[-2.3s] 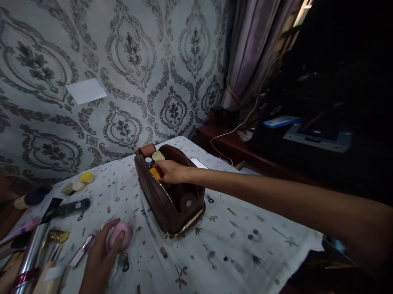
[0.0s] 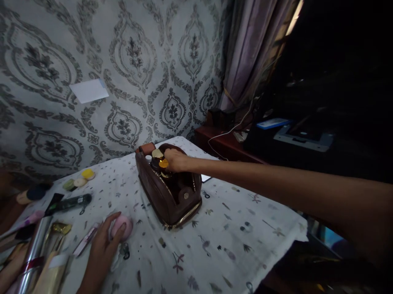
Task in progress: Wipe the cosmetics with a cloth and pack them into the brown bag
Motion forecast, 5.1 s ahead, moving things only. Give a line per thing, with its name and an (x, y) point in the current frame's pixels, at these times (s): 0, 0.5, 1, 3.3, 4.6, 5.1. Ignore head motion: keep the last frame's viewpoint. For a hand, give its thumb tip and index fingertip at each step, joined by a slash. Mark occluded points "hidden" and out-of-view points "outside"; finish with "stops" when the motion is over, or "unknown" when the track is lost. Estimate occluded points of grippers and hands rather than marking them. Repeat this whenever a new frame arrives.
pink jar: (122, 228) (117, 224) (122, 228) (174, 154) hidden hidden
white wiping cloth: (119, 253) (121, 237) (115, 243) (120, 241) (117, 253) (118, 254)
left hand: (123, 224)/(120, 213) (122, 229)/(116, 212) (114, 227)/(118, 214) (119, 217)/(125, 229) (122, 222)/(126, 232) (123, 222)/(126, 233)
right hand: (167, 170)/(165, 163) (128, 244)/(120, 222) (120, 243)/(117, 220) (171, 175)/(172, 138) unknown

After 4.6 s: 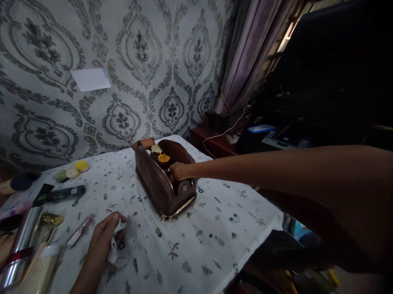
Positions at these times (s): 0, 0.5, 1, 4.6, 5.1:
white wiping cloth: (117, 241) (117, 242) (114, 247) (114, 222) (115, 222)
left hand: (122, 212)/(124, 222) (123, 212)/(125, 223) (122, 213)/(126, 222) outside (41, 178)/(38, 171)

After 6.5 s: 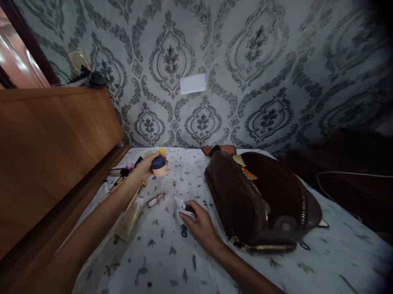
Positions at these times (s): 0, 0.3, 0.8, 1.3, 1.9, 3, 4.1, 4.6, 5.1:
white wiping cloth: (184, 213) (181, 230) (184, 218) (178, 225) (169, 236) (178, 222) (168, 232) (177, 229) (181, 238)
beige jar with navy lid: (160, 166) (183, 205) (199, 202) (194, 216) (185, 221) (185, 209) (189, 220) (314, 175) (268, 192)
left hand: (162, 151)/(164, 160) (179, 181)/(185, 190) (186, 224)/(188, 217) (192, 214)/(195, 204) (173, 195)/(180, 203) (184, 215)/(178, 196) (175, 197)/(173, 205) (180, 201)/(181, 209) (189, 207)/(188, 215)
right hand: (181, 213)/(181, 210) (180, 213)/(188, 191) (188, 202)/(197, 190) (184, 221)/(181, 207) (174, 230)/(179, 201) (182, 213)/(187, 193) (171, 237)/(181, 201) (273, 177)/(288, 148) (267, 201)/(259, 186)

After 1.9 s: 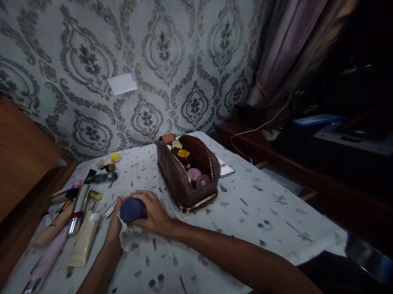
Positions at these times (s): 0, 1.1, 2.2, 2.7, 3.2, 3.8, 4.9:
white wiping cloth: (128, 233) (137, 216) (127, 230) (134, 223) (135, 229) (136, 230) (128, 204)
beige jar with navy lid: (132, 212) (139, 200) (134, 210) (188, 141) (189, 162) (190, 164) hidden
left hand: (123, 194)/(136, 198) (140, 207)/(133, 193) (126, 195)/(131, 204) (129, 197)/(138, 204) (136, 198)/(142, 206) (138, 200)/(143, 208) (129, 198)/(136, 206)
right hand: (129, 225)/(130, 197) (139, 207)/(142, 187) (126, 233)/(129, 196) (179, 151)/(185, 127) (193, 169)/(188, 160) (195, 171)/(187, 155) (105, 183)/(105, 177)

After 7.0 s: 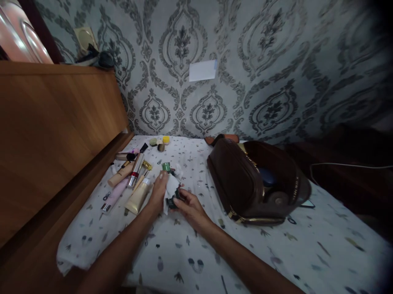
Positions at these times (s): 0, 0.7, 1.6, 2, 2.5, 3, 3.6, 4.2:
white wiping cloth: hidden (182, 195) (174, 210) (177, 204) (168, 203) (174, 201) (240, 179) (240, 180)
dark green bottle: (170, 185) (187, 185) (191, 196) (192, 196) (190, 192) (205, 190) (371, 151) hidden
right hand: (173, 199)/(170, 192) (190, 181)/(188, 175) (200, 178)/(194, 179) (198, 175)/(199, 182) (205, 175)/(201, 169) (238, 186)/(236, 176) (387, 137)/(373, 130) (246, 146)/(241, 143)

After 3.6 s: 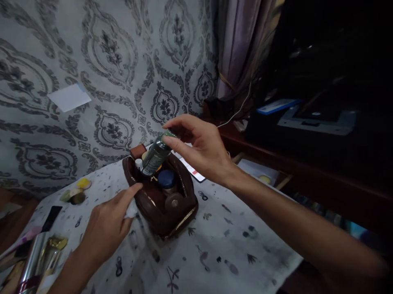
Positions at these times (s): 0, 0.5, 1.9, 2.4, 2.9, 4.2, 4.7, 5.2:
white wiping cloth: (131, 209) (129, 211) (133, 213) (133, 212) (133, 212) (101, 258) (67, 281) (72, 237)
dark green bottle: (157, 155) hidden hidden (141, 168) (140, 168) (141, 163) stops
left hand: (121, 214)/(141, 184) (120, 219)/(140, 186) (124, 224)/(140, 185) (125, 222)/(141, 184) (127, 221)/(142, 184) (84, 228)/(108, 214) (64, 249)/(75, 250) (62, 196)/(59, 195)
right hand: (162, 137)/(161, 131) (134, 162)/(131, 161) unknown

